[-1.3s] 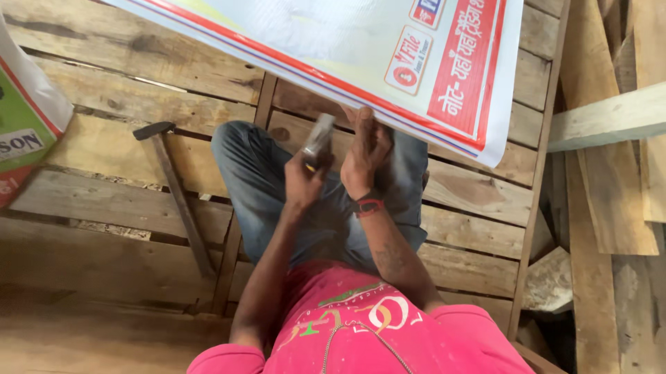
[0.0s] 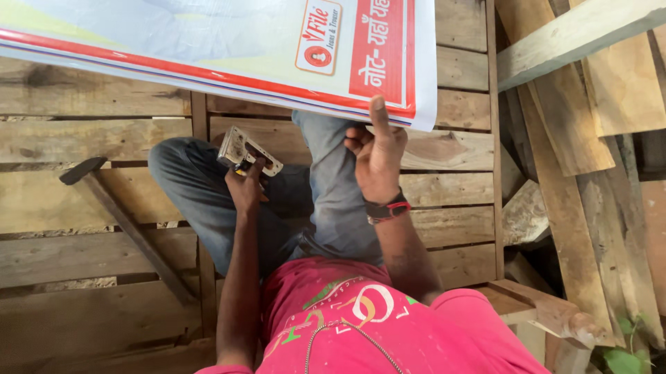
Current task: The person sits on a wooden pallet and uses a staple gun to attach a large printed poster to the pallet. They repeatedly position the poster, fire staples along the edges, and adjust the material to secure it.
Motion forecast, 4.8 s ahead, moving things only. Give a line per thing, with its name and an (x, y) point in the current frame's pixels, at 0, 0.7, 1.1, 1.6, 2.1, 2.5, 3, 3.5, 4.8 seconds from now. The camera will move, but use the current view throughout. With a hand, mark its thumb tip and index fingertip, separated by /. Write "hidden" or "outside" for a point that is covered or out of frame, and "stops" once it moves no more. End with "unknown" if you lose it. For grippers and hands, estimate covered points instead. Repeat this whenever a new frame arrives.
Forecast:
metal staple gun: (248, 153) (283, 170) (321, 170) (317, 174) (302, 180) (255, 175) (270, 160) (253, 161) (306, 182)
large red-bordered printed poster: (245, 47) (241, 48) (228, 62) (211, 58) (212, 71) (215, 70) (217, 61) (218, 62) (217, 70)
left hand: (261, 158)/(259, 155) (298, 215)/(294, 171) (324, 211)/(317, 163) (320, 207)/(310, 167) (311, 184)/(300, 188) (270, 181)/(263, 171) (289, 181)/(284, 165) (274, 175)/(273, 160) (312, 193)/(305, 180)
right hand: (379, 102)/(370, 102) (365, 118)/(365, 113) (342, 131)/(345, 129) (337, 140)/(342, 123) (321, 153)/(326, 136) (313, 153)/(327, 155) (335, 143)/(343, 121) (334, 141)/(334, 122) (327, 152)/(327, 140)

